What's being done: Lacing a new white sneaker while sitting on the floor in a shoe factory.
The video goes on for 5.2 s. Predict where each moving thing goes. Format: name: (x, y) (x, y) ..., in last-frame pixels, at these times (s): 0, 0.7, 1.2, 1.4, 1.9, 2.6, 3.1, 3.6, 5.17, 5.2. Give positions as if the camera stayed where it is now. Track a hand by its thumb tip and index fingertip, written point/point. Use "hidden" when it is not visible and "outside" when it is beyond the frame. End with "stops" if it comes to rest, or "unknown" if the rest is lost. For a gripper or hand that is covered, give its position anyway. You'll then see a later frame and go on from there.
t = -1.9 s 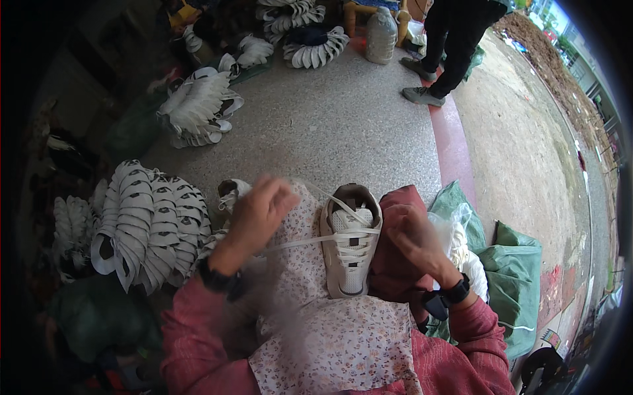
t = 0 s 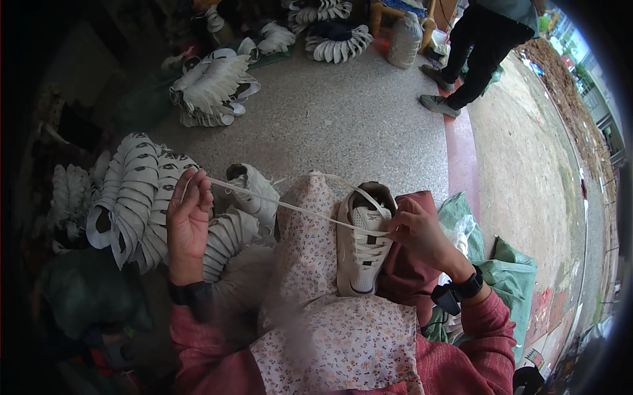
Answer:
white shoelace: (354, 228) (355, 230) (368, 230) (368, 231) (373, 240) (374, 239) (371, 234) (368, 231) (364, 238) (365, 238)
left hand: (189, 185)/(192, 170) (173, 188)/(185, 176) (194, 184)/(203, 180) (317, 206)/(317, 205) (385, 228)/(390, 219) (382, 229)/(387, 221) (383, 223)/(382, 222) (379, 218)/(372, 222) (286, 211)/(290, 214) (283, 208)/(287, 211)
right hand: (393, 237)/(392, 230) (407, 236)/(410, 226) (403, 238)/(411, 234) (402, 238)/(410, 238) (399, 240)/(406, 238) (400, 237)/(407, 234) (398, 238)/(405, 237) (399, 239)/(406, 236) (391, 222)/(390, 219) (392, 222)/(391, 218)

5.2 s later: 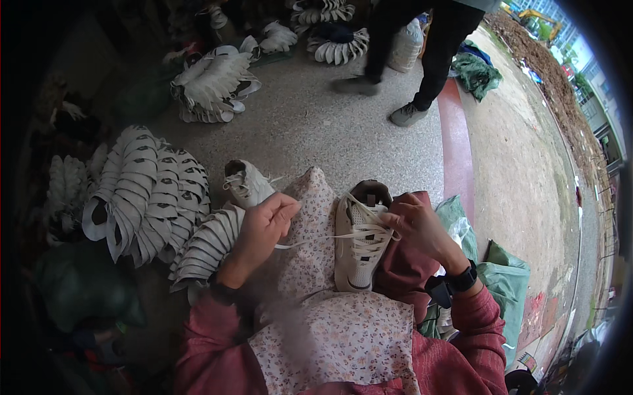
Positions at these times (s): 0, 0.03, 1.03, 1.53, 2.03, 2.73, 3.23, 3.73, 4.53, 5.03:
white shoelace: (364, 233) (365, 233) (356, 230) (357, 236) (362, 240) (364, 239) (375, 223) (374, 215) (370, 224) (370, 225)
left hand: (289, 204)/(292, 207) (286, 201)/(290, 204) (313, 213)/(314, 212) (339, 223)/(333, 223) (346, 222)/(338, 221) (348, 226)/(357, 201) (363, 233)/(356, 224) (346, 233)/(340, 231) (354, 221)/(343, 220) (373, 202)/(370, 200)
right hand: (390, 218)/(389, 216) (391, 218)/(390, 215) (378, 238)/(377, 229) (368, 235)/(369, 227) (361, 223)/(357, 216) (364, 220)/(362, 214) (407, 190)/(396, 196) (449, 193)/(442, 189) (408, 214)/(411, 219) (418, 240)/(419, 233)

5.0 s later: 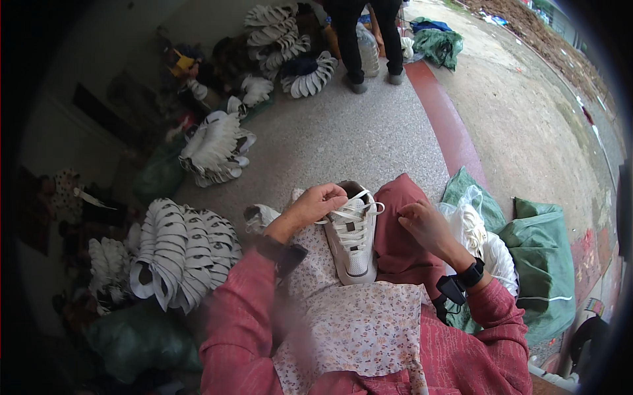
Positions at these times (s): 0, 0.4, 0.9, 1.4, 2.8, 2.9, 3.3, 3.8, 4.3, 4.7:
white laced sneaker upper: (352, 235) (353, 235) (277, 197) (356, 236) (231, 248) (234, 253) (241, 260) (270, 233) (352, 261) hidden
white shoelace: (352, 221) (353, 221) (252, 179) (351, 225) (215, 234) (215, 241) (229, 251) (256, 230) hidden hidden
white laced sneaker upper: hidden hidden (354, 238) (354, 238) (274, 274) (274, 277) (271, 285) (293, 267) (363, 283) hidden
stack of unlaced white sneaker uppers: hidden hidden hidden hidden (345, 247) (361, 239) (353, 248) (417, 187) (405, 211) (354, 234)
left hand: (346, 201)/(346, 200) (349, 212)/(350, 207) (235, 174)/(240, 163) (350, 213)/(353, 208) (198, 249)/(199, 227) (204, 249)/(208, 227) (221, 256)/(226, 240) (252, 221)/(260, 207) (370, 226)/(376, 212) (314, 210)/(309, 199)
right hand: (402, 220)/(403, 213) (402, 231)/(403, 223) (411, 222)/(414, 220) (426, 222)/(430, 220) (332, 214)/(326, 205) (365, 206)/(357, 198) (352, 219)/(352, 212) (458, 154)/(447, 139) (428, 169)/(414, 150) (353, 194)/(356, 186)

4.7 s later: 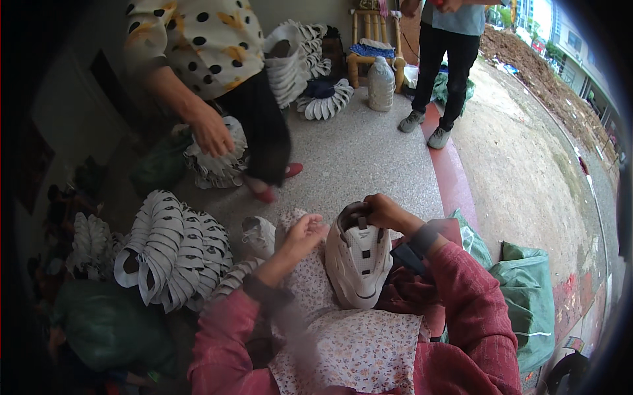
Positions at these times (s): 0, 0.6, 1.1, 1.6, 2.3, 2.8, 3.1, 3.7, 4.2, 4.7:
stack of unlaced white sneaker uppers: (358, 257) (361, 260) (372, 256) (368, 271) (354, 266) (354, 268) (364, 264) (357, 265) (355, 278) (355, 273)
left hand: (327, 228)/(322, 217) (355, 235)/(330, 215) (370, 230)/(356, 209) (364, 243)/(348, 223) (308, 242)/(292, 227) (251, 269)/(245, 271) (332, 253)/(324, 229) (345, 254)/(348, 223) (360, 260)/(346, 230) (360, 247)/(360, 231)
right hand: (363, 219)/(366, 212) (360, 216)/(348, 205) (374, 209)/(371, 199) (357, 211)/(362, 214) (353, 219)/(367, 201) (348, 242)/(358, 218) (373, 218)/(373, 210) (357, 216)/(358, 214) (347, 221)/(353, 216) (352, 222)/(355, 217)

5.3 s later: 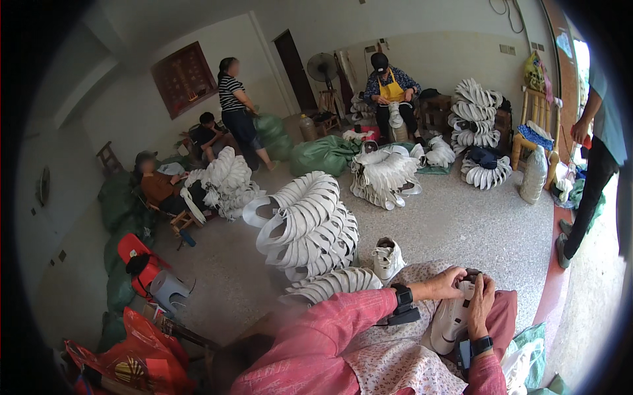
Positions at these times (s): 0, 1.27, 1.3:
left hand: (463, 300)/(468, 275) (468, 313)/(486, 284) (467, 314)/(486, 284)
right hand: (481, 279)/(480, 278) (487, 375)/(480, 375) (494, 377)/(489, 376)

